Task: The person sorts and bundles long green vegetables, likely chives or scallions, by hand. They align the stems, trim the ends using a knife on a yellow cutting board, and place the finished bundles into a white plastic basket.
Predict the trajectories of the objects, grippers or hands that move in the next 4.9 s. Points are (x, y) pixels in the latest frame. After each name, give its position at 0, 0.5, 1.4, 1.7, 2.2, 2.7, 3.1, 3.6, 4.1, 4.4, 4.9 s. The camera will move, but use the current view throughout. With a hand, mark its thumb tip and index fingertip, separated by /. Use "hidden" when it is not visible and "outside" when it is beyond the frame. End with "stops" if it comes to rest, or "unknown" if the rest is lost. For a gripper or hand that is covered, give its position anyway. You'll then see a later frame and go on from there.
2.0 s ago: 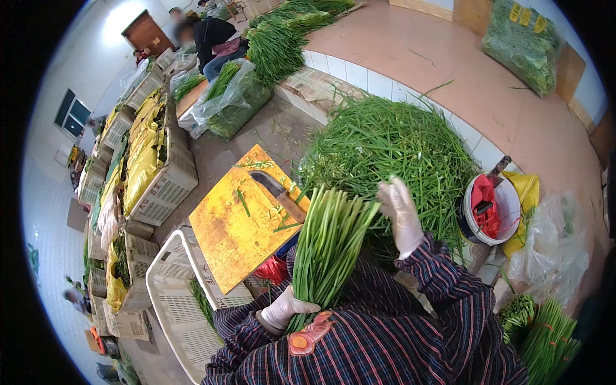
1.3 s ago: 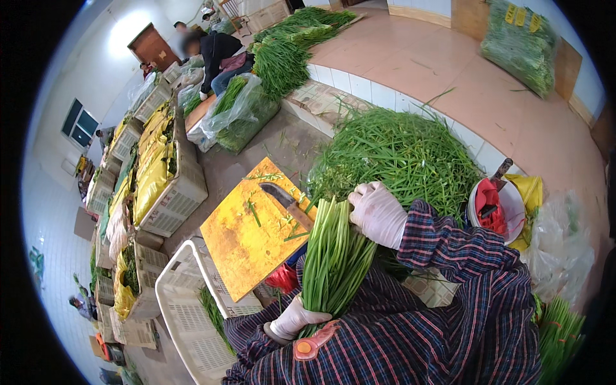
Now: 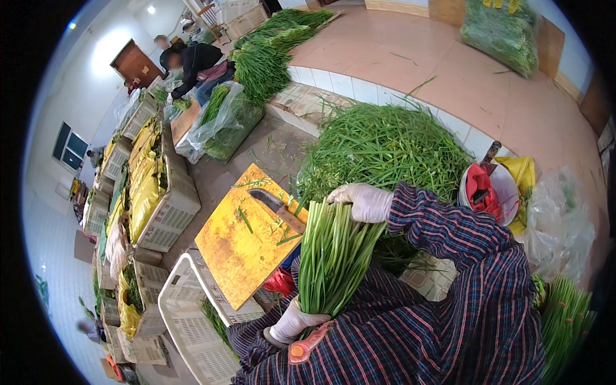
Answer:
large bunch of green chives: (333, 258) (332, 258) (335, 260) (341, 257) (348, 261) (349, 268) (346, 278) (227, 287) (168, 320) (199, 278) (258, 270)
left hand: (331, 318)/(329, 294) (327, 317)/(328, 293) (334, 315)/(330, 280) (344, 310)/(330, 270) (342, 304)/(354, 283) (336, 306)/(348, 285) (324, 307)/(338, 294) (216, 346)/(145, 324) (169, 351)/(156, 324) (216, 303)/(217, 290) (267, 295)/(277, 286)
right hand: (341, 221)/(329, 207) (348, 206)/(354, 198) (387, 220)/(355, 211) (340, 218)/(351, 197) (348, 223)/(330, 206) (346, 234)/(336, 219) (331, 250)/(320, 231) (129, 254)/(133, 219) outside (259, 356)/(250, 360) (289, 282)/(294, 277)

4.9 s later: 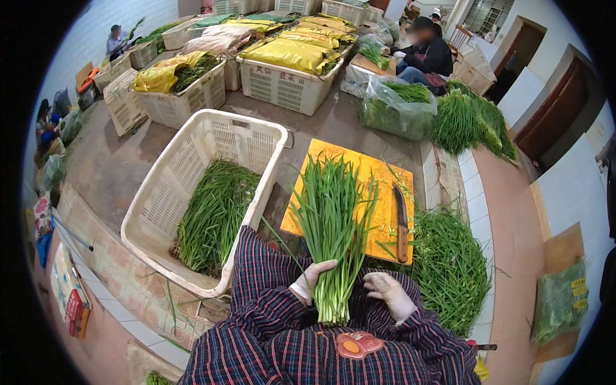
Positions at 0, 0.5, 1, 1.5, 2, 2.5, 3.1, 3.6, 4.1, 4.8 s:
large bunch of green chives: (335, 231) (394, 163) (409, 152) (348, 175) (330, 183) (345, 186) stops
thin red tie strip: hidden hidden hidden hidden hidden hidden hidden (352, 274) (403, 271) hidden
left hand: (334, 261)/(348, 265) (389, 225)/(374, 174) (387, 175)/(398, 176) (359, 180)/(352, 181) (309, 165)/(306, 166) (337, 193)/(320, 169) (317, 283)/(319, 280) (335, 272)/(346, 265) (328, 230)/(336, 217) (342, 217)/(332, 220)
right hand: (372, 279)/(366, 276) (378, 196)/(373, 183) (380, 183)/(378, 170) (351, 162)/(340, 174) (354, 178)/(355, 190) (371, 244)/(366, 247) (349, 266)/(352, 264) (367, 286)/(368, 290) (415, 255)/(408, 257) (338, 220)/(337, 223)

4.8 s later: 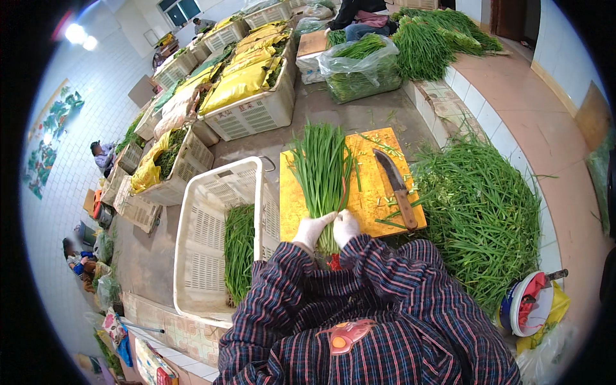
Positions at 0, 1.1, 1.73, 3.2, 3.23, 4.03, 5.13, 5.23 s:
large bunch of green chives: (322, 181) (308, 210) (304, 209) (327, 186) (328, 185) (330, 190) (326, 195) (325, 195)
left hand: (333, 213)/(330, 218) (303, 246)/(314, 243) (295, 242)/(313, 239) (342, 222)/(320, 220) (342, 222)/(319, 221) (313, 228)/(315, 211) (301, 220)/(301, 221) (301, 222)/(302, 222)
right hand: (336, 215)/(338, 218) (317, 252)/(320, 253) (365, 193)/(360, 196) (350, 206)/(353, 208) (351, 206)/(354, 208) (353, 207)/(358, 207) (353, 214)/(354, 211) (351, 215)/(353, 213)

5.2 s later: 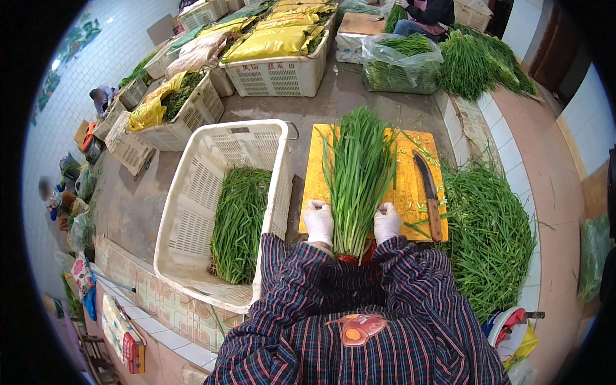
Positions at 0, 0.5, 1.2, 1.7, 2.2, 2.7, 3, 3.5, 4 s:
large bunch of green chives: (357, 183) (361, 168) (355, 168) (356, 164) (356, 165) (350, 162) stops
thin red tie strip: hidden hidden (390, 168) (390, 168) (390, 168) (394, 177) (396, 182) (400, 191) (386, 215)
left hand: (324, 205)/(324, 205) (334, 182)/(334, 176) (354, 191)/(323, 172) (352, 187)/(335, 159) (358, 192)/(364, 169) (363, 201)/(372, 189) (365, 201)/(372, 194) (371, 203)/(380, 193) (372, 203)/(380, 193)
right hand: (376, 211)/(379, 209) (377, 187)/(378, 189) (385, 192)/(385, 192) (362, 208)/(369, 198) (371, 216)/(379, 216) (364, 206)/(366, 201) (383, 193)/(380, 188) (384, 208)/(387, 205) (366, 240)/(380, 232)

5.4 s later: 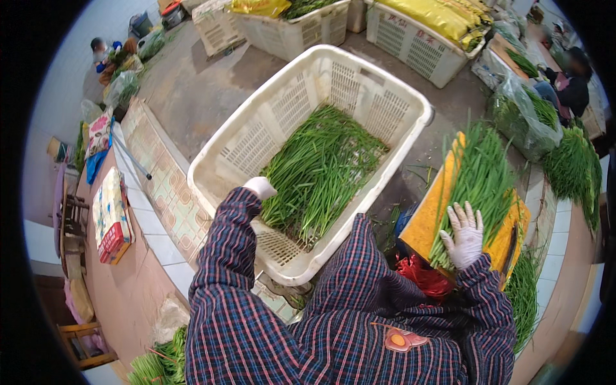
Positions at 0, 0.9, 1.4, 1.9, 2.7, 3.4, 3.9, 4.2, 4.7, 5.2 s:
small bunch of green chives: hidden (327, 189) (296, 161) (258, 184) (395, 114) (414, 151) (420, 162) (427, 161) (420, 164) (440, 178)
left hand: (278, 196)/(269, 189) (319, 215)/(315, 212) (301, 196)/(314, 188) (288, 217)/(293, 202) (297, 222)/(295, 218) (328, 206)/(328, 215) (291, 184)/(310, 159) (321, 224)/(322, 227) (322, 267)/(328, 231) (286, 219)/(280, 167)
right hand: (443, 234)/(453, 208) (448, 274)/(453, 257) (358, 212)/(348, 211) (306, 230)/(320, 208) (393, 77)/(386, 79) (436, 79)/(426, 98) (454, 87)/(444, 104) (467, 74)/(459, 93) (459, 81)/(450, 97) (476, 101)/(468, 118)

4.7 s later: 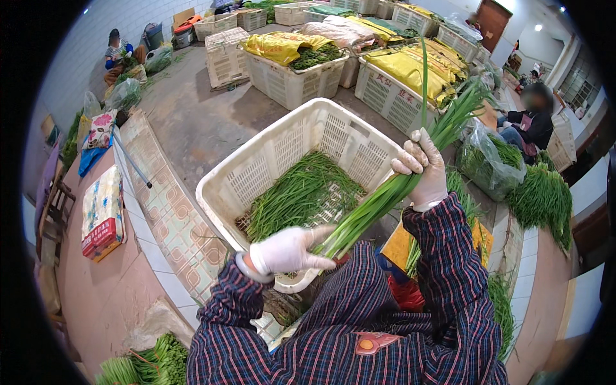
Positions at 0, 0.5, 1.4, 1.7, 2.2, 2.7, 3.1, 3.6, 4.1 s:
small bunch of green chives: (402, 179) (415, 186) (305, 210) (309, 225) (322, 235) (320, 228) (330, 228) (339, 242) (354, 228)
left hand: (332, 258)/(334, 235) (303, 222)/(305, 182) (319, 224)/(324, 224) (319, 228)/(328, 234) (338, 241)/(344, 244) (344, 236)/(346, 234) (350, 244)/(352, 238) (344, 268)/(348, 263) (311, 264)/(319, 270)
right hand: (426, 131)/(420, 140) (436, 141)/(430, 150) (326, 251)/(336, 234) (340, 261)/(346, 261) (351, 259)/(353, 270) (345, 269)/(367, 237) (353, 249)/(358, 237) (334, 244)/(327, 249) (348, 228)/(339, 231)

